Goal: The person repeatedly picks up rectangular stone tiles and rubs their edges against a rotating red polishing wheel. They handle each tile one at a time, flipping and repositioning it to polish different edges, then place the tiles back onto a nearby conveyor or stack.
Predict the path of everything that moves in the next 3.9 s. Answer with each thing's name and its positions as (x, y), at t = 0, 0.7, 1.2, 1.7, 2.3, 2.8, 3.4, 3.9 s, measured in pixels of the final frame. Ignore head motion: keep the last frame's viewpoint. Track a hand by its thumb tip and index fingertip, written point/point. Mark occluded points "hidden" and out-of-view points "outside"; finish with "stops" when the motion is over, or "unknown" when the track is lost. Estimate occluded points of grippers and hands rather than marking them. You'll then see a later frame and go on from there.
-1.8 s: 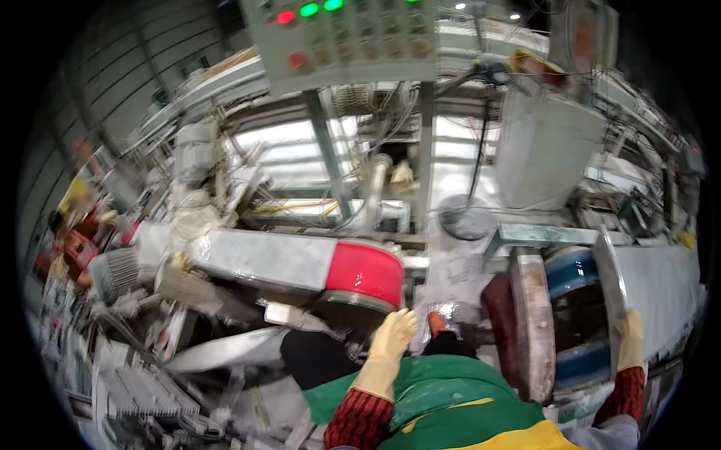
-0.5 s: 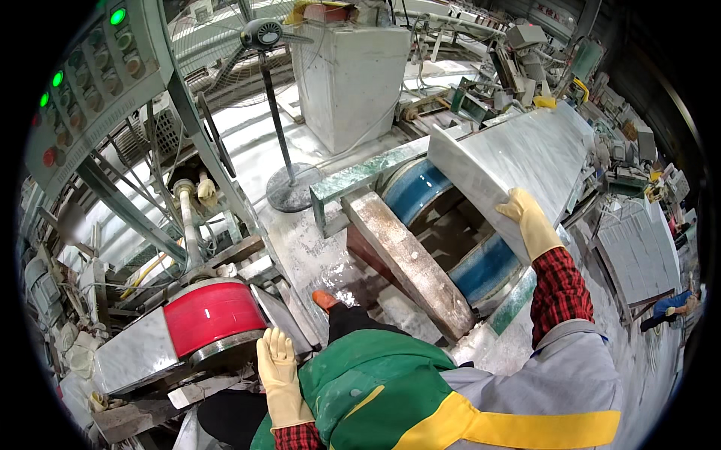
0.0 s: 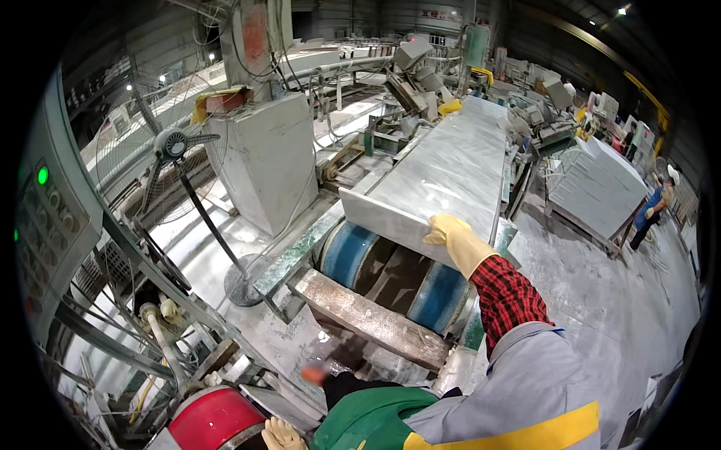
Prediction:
rectangular white marble tile: (400, 228) (407, 231) (398, 231) (406, 233) (404, 236) (252, 344) (208, 410) (203, 413)
left hand: (273, 435)/(270, 423) (271, 435)/(269, 422) (265, 438)/(267, 425) (266, 431)/(272, 421) (266, 421)/(274, 409) (281, 363)/(263, 341) (208, 438)/(203, 421) (226, 441)/(209, 427)
right hand: (427, 241)/(433, 232) (429, 242)/(436, 230) (426, 240)/(432, 228) (432, 241)/(437, 227) (432, 241)/(437, 232) (323, 305)/(305, 304) (260, 322)/(258, 323) (241, 352)/(254, 352)

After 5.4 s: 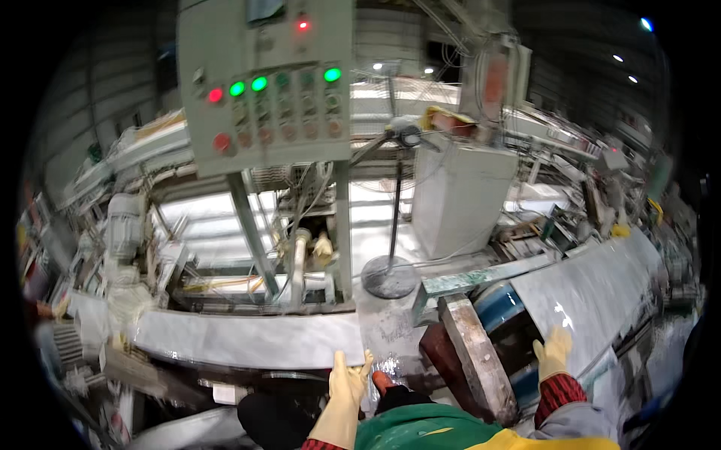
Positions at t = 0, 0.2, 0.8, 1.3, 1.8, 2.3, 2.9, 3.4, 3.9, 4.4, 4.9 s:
rectangular white marble tile: (295, 341) (299, 342) (285, 342) (279, 343) (279, 341) (259, 340) (255, 337) (254, 338) (254, 338) (254, 338) hidden
rectangular white marble tile: (552, 318) (552, 318) (552, 318) (552, 318) (552, 318) (552, 318) (552, 318) (552, 318) (545, 322) (563, 306) (569, 312)
left hand: (350, 356)/(358, 351) (352, 351)/(362, 349) (353, 354)/(362, 348) (345, 354)/(351, 347) (322, 354)/(334, 350) (323, 366)/(335, 349) (325, 370)/(330, 352) (323, 357)/(332, 350) (334, 361)/(340, 356) (344, 374)/(347, 373) (345, 382)/(344, 386)
right hand: (539, 342)/(553, 329) (552, 355)/(570, 339) unknown

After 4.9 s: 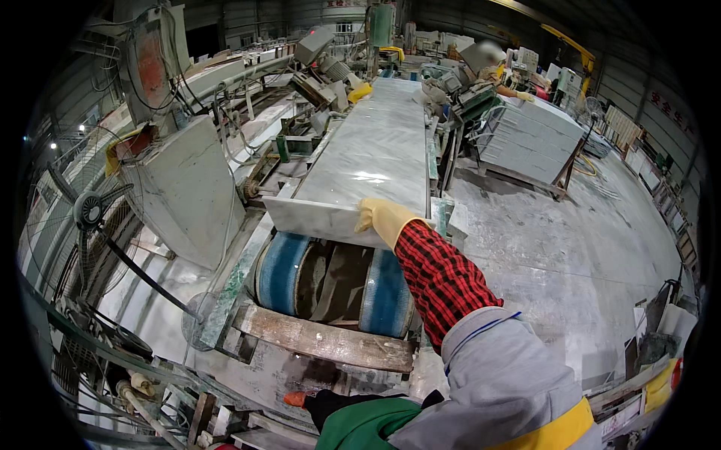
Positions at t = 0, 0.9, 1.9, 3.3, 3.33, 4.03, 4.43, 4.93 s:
rectangular white marble tile: (336, 223) (317, 227) (317, 230) (315, 232) stops
right hand: (350, 204)/(346, 211) (343, 230)/(348, 221) (345, 236)/(349, 226) (345, 233)/(350, 223) (345, 233)/(350, 222) (346, 234)/(350, 224) (345, 236)/(349, 225) (341, 237)/(345, 227)

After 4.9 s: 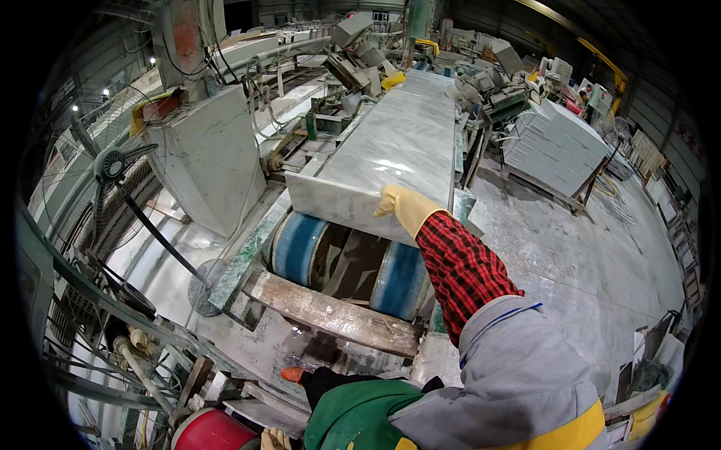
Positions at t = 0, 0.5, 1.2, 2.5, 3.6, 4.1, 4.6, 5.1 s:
rectangular white marble tile: (353, 208) (357, 209) (354, 211) (334, 226) (203, 428) (199, 431) (210, 425) outside
left hand: (264, 433)/(269, 428) (264, 430)/(269, 425) (264, 432)/(268, 425) (258, 430)/(263, 420) outside/(196, 444) outside/(203, 449) (252, 401)/(257, 386) (240, 423)/(247, 412)
right hand: (377, 214)/(382, 205) (380, 215)/(387, 206) (380, 218)/(385, 209) (367, 223)/(372, 211) (222, 371)/(221, 366) (214, 372)/(215, 369) (230, 386)/(233, 359) (116, 355)/(105, 347)

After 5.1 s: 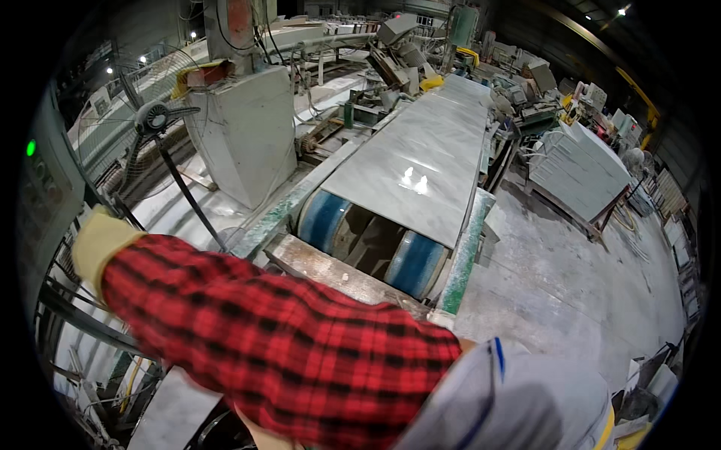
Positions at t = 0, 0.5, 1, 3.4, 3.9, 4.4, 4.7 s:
rectangular white marble tile: (175, 411) (153, 422) (171, 402) outside stops
rectangular white marble tile: (391, 206) (391, 206) (373, 196) hidden hidden hidden hidden
left hand: (231, 379)/(240, 368) (227, 389)/(235, 381) (225, 394)/(234, 393) (246, 386)/(249, 378) (248, 388)/(245, 379) stops
right hand: (126, 279)/(116, 272) (87, 296)/(87, 285) (352, 228)/(356, 197) unknown

